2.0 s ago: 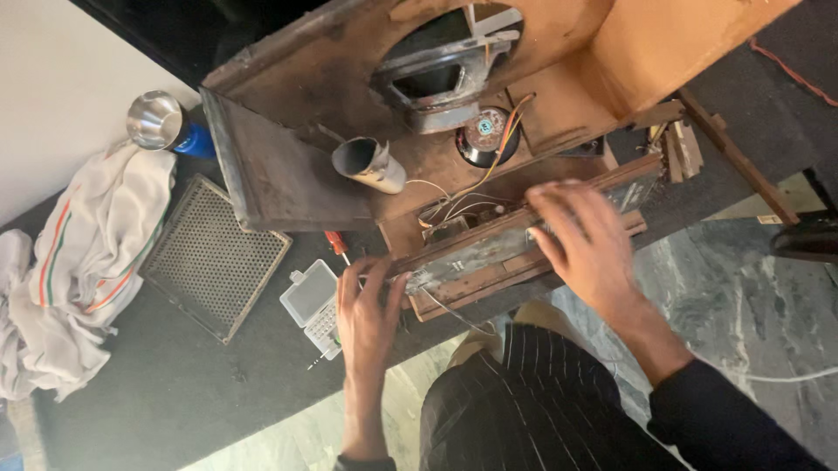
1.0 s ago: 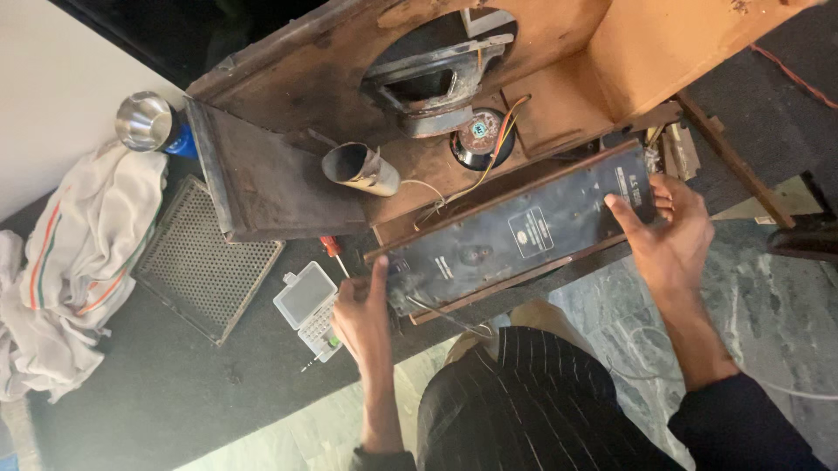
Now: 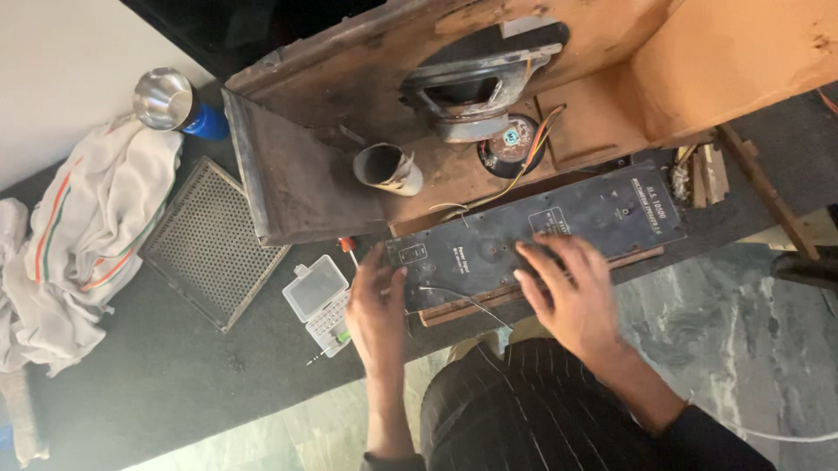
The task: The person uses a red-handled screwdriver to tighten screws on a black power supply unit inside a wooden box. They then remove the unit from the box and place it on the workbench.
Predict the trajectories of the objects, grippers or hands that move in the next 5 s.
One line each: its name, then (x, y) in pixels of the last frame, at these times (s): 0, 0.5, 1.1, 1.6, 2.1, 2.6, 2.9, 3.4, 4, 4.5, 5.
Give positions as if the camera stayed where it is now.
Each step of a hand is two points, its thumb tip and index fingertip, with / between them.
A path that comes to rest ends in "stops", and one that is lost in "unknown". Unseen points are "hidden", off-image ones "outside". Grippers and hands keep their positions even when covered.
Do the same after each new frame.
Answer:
red-handled screwdriver: (350, 249) (350, 249) (350, 249) (350, 249) (343, 234) (305, 272) (331, 285) (473, 268) (411, 282) (272, 371) (267, 431)
left hand: (399, 277)/(381, 255) (405, 297)/(402, 264) (428, 301)/(409, 264) (416, 310)/(409, 287) (362, 236)/(343, 248) (328, 281)/(323, 282) (363, 300)/(351, 286) (488, 280)/(458, 240) (427, 281)/(398, 266) (288, 353)/(228, 351) (295, 407)/(263, 402)
right hand: (526, 273)/(525, 247) (513, 284)/(510, 261) (520, 283)/(509, 261) (483, 294)/(474, 273) (458, 313)/(451, 295) (394, 344)/(384, 302) (402, 330)/(397, 321) (494, 250)/(488, 234) (503, 275)/(494, 249) (498, 267)/(485, 271) (399, 317)/(397, 327)

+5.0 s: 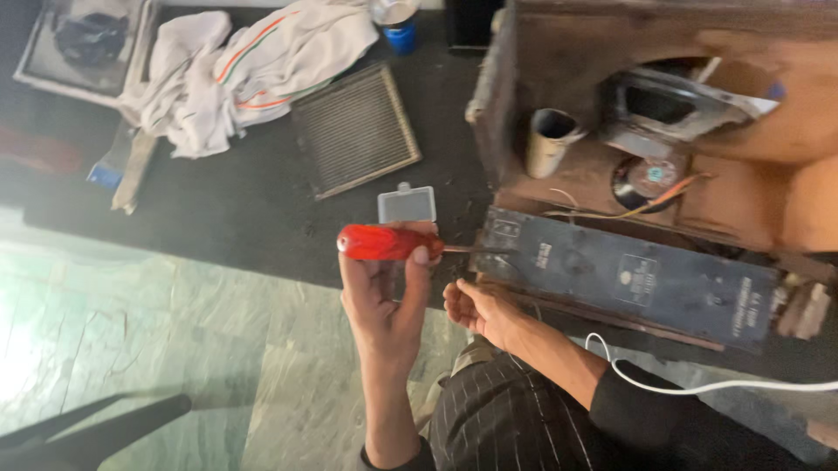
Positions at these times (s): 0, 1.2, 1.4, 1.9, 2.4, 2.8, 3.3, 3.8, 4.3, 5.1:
red-handled screwdriver: (403, 245) (634, 217) (666, 212) (665, 215) (662, 234) (669, 244) (674, 244) (614, 252) (647, 250) (589, 246)
left hand: (419, 249)/(398, 231) (637, 247)/(621, 195) (662, 237)/(647, 192) (662, 240)/(638, 208) (641, 261)/(626, 235) (674, 268)/(661, 208) (658, 268)/(664, 217) (632, 247)/(609, 201) (667, 244)/(667, 203) (592, 224)/(579, 205)
right hand: (459, 278)/(451, 286) (592, 277)/(589, 259) (600, 272)/(602, 262) (593, 280)/(593, 264) (592, 282)/(593, 267) (590, 273)/(597, 261) (575, 290)/(596, 252) (570, 293)/(588, 265) (573, 295)/(593, 260) (566, 283)/(575, 246)

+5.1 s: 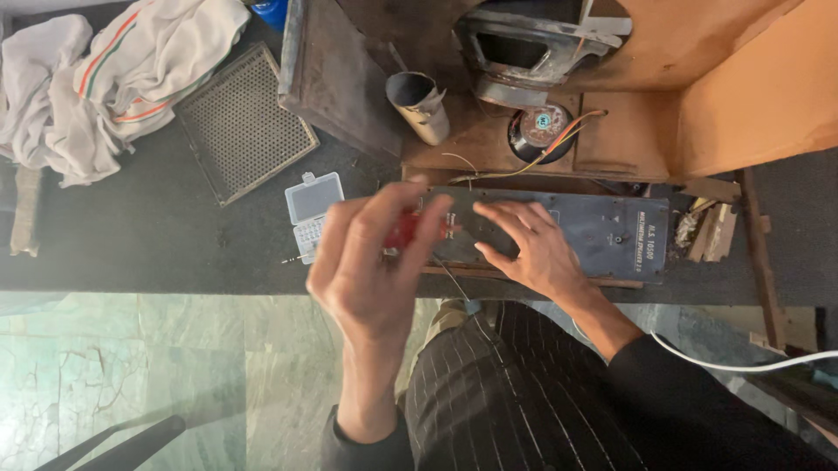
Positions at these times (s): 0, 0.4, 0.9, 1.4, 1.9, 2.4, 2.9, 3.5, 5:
red-handled screwdriver: (414, 230) (459, 229) (477, 215) (492, 203) (500, 203) (502, 203) (484, 195) (488, 183) (470, 217)
left hand: (439, 198)/(410, 183) (494, 194)/(473, 173) (510, 184)/(490, 162) (523, 164)/(506, 145) (528, 163)/(515, 146) (532, 163)/(518, 151) (524, 166)/(500, 135) (495, 215)/(480, 151) (504, 185)/(471, 165)
right hand: (480, 249)/(479, 210) (494, 235)/(492, 220) (494, 237)/(495, 220) (500, 241)/(498, 227) (502, 241)/(499, 229) (502, 238)/(499, 227) (500, 240)/(500, 225) (510, 225)/(505, 214) (490, 249)/(491, 212)

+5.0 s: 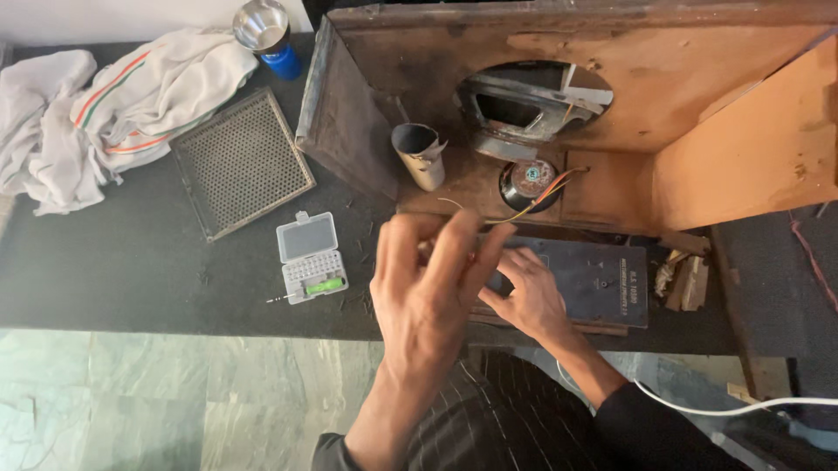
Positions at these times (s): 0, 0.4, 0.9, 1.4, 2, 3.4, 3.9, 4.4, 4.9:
red-handled screwdriver: (470, 259) (491, 253) (473, 261) (505, 259) (494, 261) (503, 264) (481, 252) (470, 232) (503, 249)
left hand: (504, 230)/(475, 209) (513, 276)/(510, 220) (511, 222)/(469, 210) (519, 282)/(516, 227) (510, 275)/(527, 226) (510, 291)/(523, 234) (514, 244)/(488, 214) (499, 243)/(481, 207) (526, 271)/(521, 215)
right hand: (479, 289)/(483, 252) (478, 286)/(485, 256) (479, 287)/(486, 253) (480, 287)/(483, 261) (488, 282)/(491, 260) (494, 281)/(487, 258) (481, 280)/(483, 250) (474, 275)/(482, 257) (486, 277)/(490, 255)

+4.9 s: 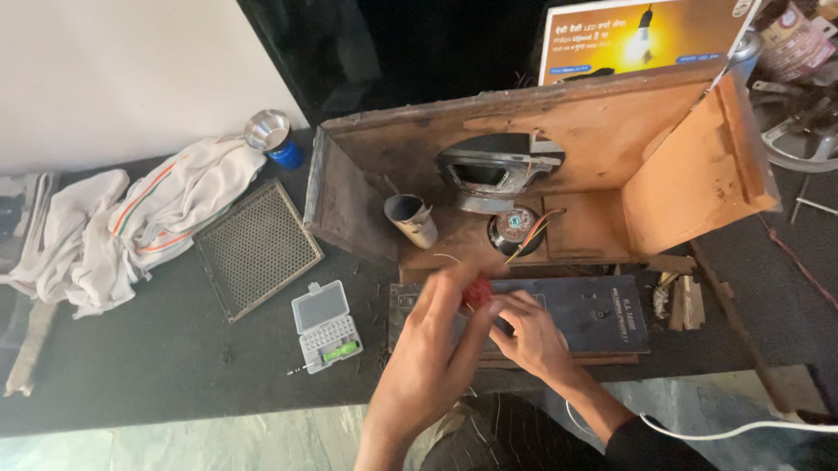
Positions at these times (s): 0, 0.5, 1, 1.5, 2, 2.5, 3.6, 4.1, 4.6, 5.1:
red-handled screwdriver: (477, 293) (459, 299) (455, 286) (464, 286) (439, 297) (461, 306) (436, 276) (436, 265) (445, 272) (464, 256)
left hand: (498, 309)/(485, 264) (488, 290)/(458, 265) (481, 291)/(448, 257) (481, 307)/(465, 263) (466, 271)/(428, 267) (481, 320)/(470, 282) (456, 277)/(433, 244) (453, 269)/(432, 235) (462, 272)/(445, 241) (479, 266)/(461, 231)
right hand: (488, 327)/(489, 306) (478, 327)/(485, 305) (473, 324)/(479, 306) (475, 328)/(483, 294) (469, 338)/(483, 289) (470, 338)/(478, 303) (461, 325)/(491, 265) (465, 325)/(484, 274) (467, 327)/(485, 280) (467, 326)/(482, 280)

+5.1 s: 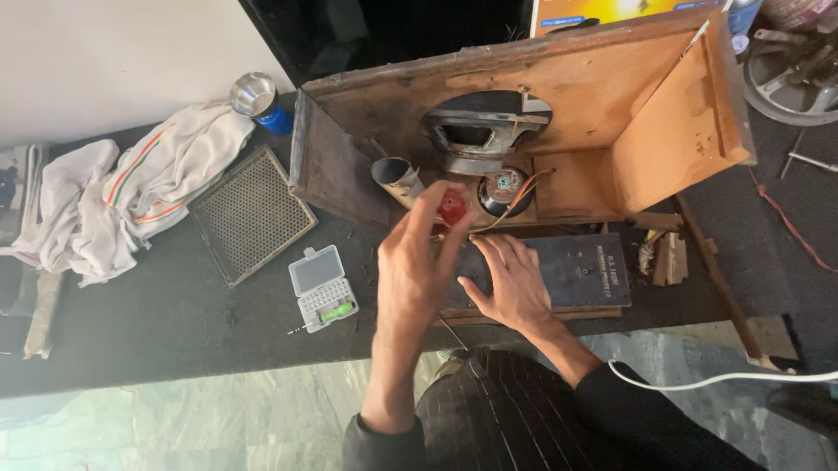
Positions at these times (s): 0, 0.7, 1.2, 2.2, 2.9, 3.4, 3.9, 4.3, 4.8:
red-handled screwdriver: (452, 208) (443, 217) (421, 211) (471, 214) (568, 226) (587, 229) (613, 251) (644, 266) (648, 234)
left hand: (468, 218)/(447, 182) (461, 209)/(452, 182) (442, 214)/(426, 179) (487, 214)/(470, 185) (588, 236)/(581, 194) (608, 239)/(604, 197) (635, 261)/(634, 220) (665, 279)/(668, 237) (668, 246)/(667, 204)
right hand: (463, 282)/(478, 236) (461, 283)/(482, 233) (462, 281)/(487, 230) (556, 288)/(591, 271) (573, 302)/(578, 277) (576, 304)/(579, 274) (573, 307)/(578, 279) (569, 308)/(582, 287) (571, 285)/(584, 271)

